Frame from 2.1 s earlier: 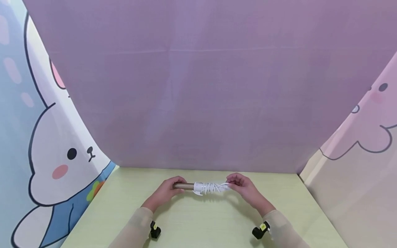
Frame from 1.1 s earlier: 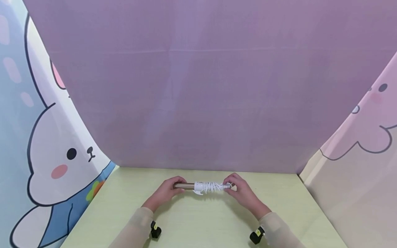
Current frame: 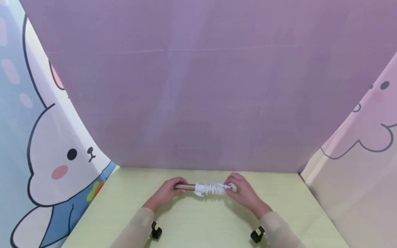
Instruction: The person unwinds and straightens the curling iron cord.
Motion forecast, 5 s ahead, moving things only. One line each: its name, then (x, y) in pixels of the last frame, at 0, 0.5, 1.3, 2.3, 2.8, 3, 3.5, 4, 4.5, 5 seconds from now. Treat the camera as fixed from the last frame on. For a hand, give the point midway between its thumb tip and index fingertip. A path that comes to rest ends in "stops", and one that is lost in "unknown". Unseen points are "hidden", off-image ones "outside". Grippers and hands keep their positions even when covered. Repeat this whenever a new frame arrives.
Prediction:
white and gold curling iron with cord: (203, 188) (202, 188) (202, 188) (203, 189) (202, 190) (201, 190) (199, 185) (197, 182) (198, 184) (199, 188)
right hand: (224, 188) (225, 184) (226, 182) (227, 182) (228, 182) (229, 182) (230, 184) (225, 192) (228, 183) (234, 175)

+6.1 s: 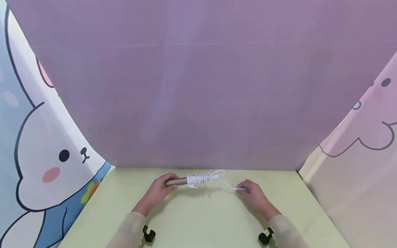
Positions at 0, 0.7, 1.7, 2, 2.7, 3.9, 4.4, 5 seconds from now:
right hand: (236, 191) (234, 193) (214, 189) (214, 191) (220, 182) (223, 187) (227, 177) (232, 174)

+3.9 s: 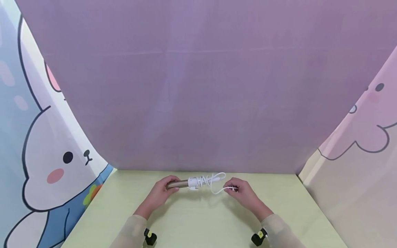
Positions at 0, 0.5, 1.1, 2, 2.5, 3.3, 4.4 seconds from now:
right hand: (223, 189) (226, 180) (232, 177) (226, 198) (224, 197) (203, 198) (225, 177)

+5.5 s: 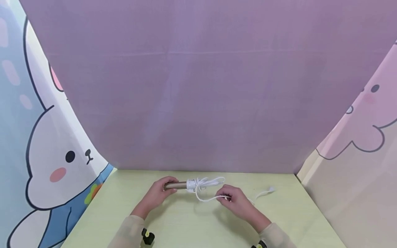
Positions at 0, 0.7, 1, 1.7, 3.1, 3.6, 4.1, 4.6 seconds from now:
right hand: (215, 200) (221, 175) (226, 175) (223, 197) (204, 203) (195, 204) (191, 213) (193, 207)

